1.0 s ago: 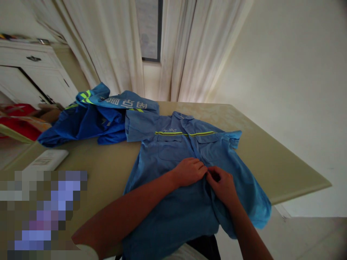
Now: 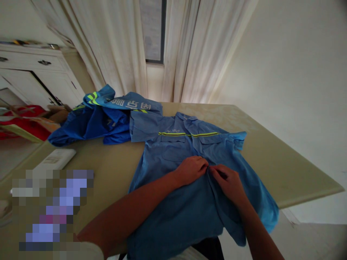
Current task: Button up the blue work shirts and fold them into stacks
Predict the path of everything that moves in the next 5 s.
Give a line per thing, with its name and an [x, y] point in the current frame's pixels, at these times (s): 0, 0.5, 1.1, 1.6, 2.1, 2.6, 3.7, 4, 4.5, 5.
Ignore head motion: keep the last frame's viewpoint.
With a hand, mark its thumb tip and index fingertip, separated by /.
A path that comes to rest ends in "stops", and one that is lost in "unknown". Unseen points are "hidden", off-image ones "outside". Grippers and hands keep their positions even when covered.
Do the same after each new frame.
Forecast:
left hand: [207, 168]/[208, 169] [208, 168]/[208, 168] [207, 168]/[209, 169] [211, 166]/[208, 165] [209, 164]/[206, 163] [210, 165]/[206, 163] [209, 163]/[207, 161] [206, 162]/[204, 159] [209, 158]/[203, 160] [204, 185]/[206, 175]
right hand: [210, 169]/[207, 170] [210, 169]/[209, 170] [211, 170]/[209, 170] [211, 170]/[209, 169] [212, 171]/[209, 169] [212, 172]/[209, 170] [211, 167]/[209, 166] [210, 167]/[208, 165] [208, 165]/[208, 165] [209, 191]/[209, 190]

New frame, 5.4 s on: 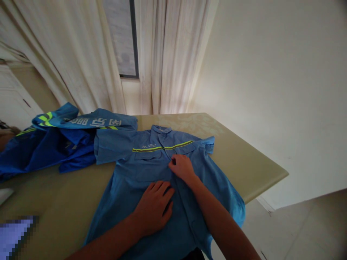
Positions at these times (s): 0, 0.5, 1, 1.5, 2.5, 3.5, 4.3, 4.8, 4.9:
left hand: [171, 203]/[177, 193] [174, 167]/[176, 162] [172, 163]/[174, 163] [173, 162]/[174, 162] [172, 159]/[173, 159] [172, 158]/[169, 156] [174, 155]/[170, 157] [177, 155]/[170, 156] [177, 153]/[170, 155]
right hand: [172, 160]/[172, 161] [180, 164]/[177, 157] [176, 161]/[176, 159] [177, 162]/[177, 161] [176, 158]/[173, 158] [171, 159]/[171, 159] [173, 161]/[168, 161] stops

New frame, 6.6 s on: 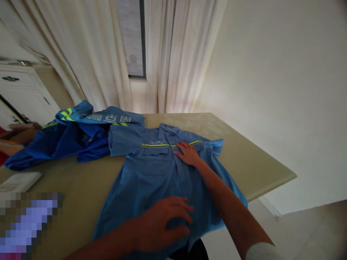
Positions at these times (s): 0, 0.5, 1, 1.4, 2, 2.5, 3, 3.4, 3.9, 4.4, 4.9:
light blue short-sleeved work shirt: [172, 182] [171, 177] [173, 173] [172, 175] [172, 174] [173, 174] [173, 174] [174, 171] [172, 168] [177, 172] [177, 175]
left hand: [185, 229]/[191, 219] [122, 143]/[118, 143] [159, 156]/[158, 144] [154, 161]/[149, 147] [151, 163]/[144, 154] [152, 141]/[149, 134] [144, 156]/[143, 146] [159, 129]/[159, 128] [162, 127]/[159, 125] [173, 149]/[174, 140] [190, 152]/[185, 142]
right hand: [175, 149]/[176, 141] [158, 143]/[163, 141] [154, 134]/[156, 131] [146, 134]/[151, 124] [150, 129]/[150, 128] [152, 185]/[148, 162] [201, 153]/[205, 146] [185, 131]/[187, 130] [183, 129]/[183, 127] [234, 181]/[238, 179] [242, 208]/[239, 208]

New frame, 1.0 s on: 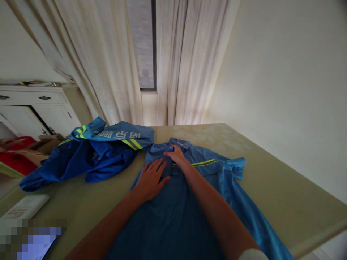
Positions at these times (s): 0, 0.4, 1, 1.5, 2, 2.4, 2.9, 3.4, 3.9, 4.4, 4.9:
light blue short-sleeved work shirt: [184, 196] [184, 198] [183, 197] [186, 200] [186, 200] [186, 195] [184, 191] [190, 199] [189, 201] [189, 197] [188, 197]
left hand: [170, 178]/[168, 162] [163, 184]/[158, 166] [161, 186]/[152, 174] [161, 157]/[159, 149] [153, 176]/[152, 163] [169, 144]/[168, 143] [172, 141]/[169, 139] [185, 169]/[186, 158] [205, 173]/[198, 159] [220, 182]/[214, 163] [222, 185]/[218, 164]
right hand: [164, 150]/[166, 146] [156, 150]/[161, 138] [160, 144]/[160, 143] [161, 220]/[157, 187] [218, 175]/[222, 164] [197, 146]/[200, 145] [195, 144]/[195, 141] [268, 222]/[273, 217] outside [262, 180]/[257, 188] [242, 151]/[240, 149]

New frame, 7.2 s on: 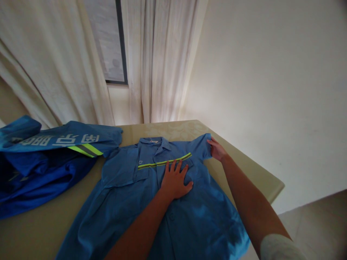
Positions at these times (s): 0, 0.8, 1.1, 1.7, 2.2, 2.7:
left hand: [194, 183]/[189, 165] [200, 190]/[195, 170] [164, 149]/[167, 150] [167, 147]/[167, 144] [168, 147]/[171, 145] [178, 145]/[180, 144]
right hand: [204, 141]/[203, 138] [202, 149]/[203, 143] [179, 157]/[179, 148] [189, 168]/[184, 163] [187, 168]/[184, 161] [180, 172]/[177, 165]

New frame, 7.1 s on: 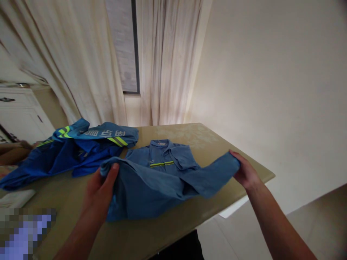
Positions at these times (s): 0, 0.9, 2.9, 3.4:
light blue short-sleeved work shirt: [167, 183] [160, 172] [161, 171] hidden
left hand: [118, 166]/[119, 166] [151, 149]/[152, 147] unknown
right hand: [227, 151]/[228, 155] [174, 149]/[173, 150] [187, 144]/[191, 144] [173, 170]/[171, 159]

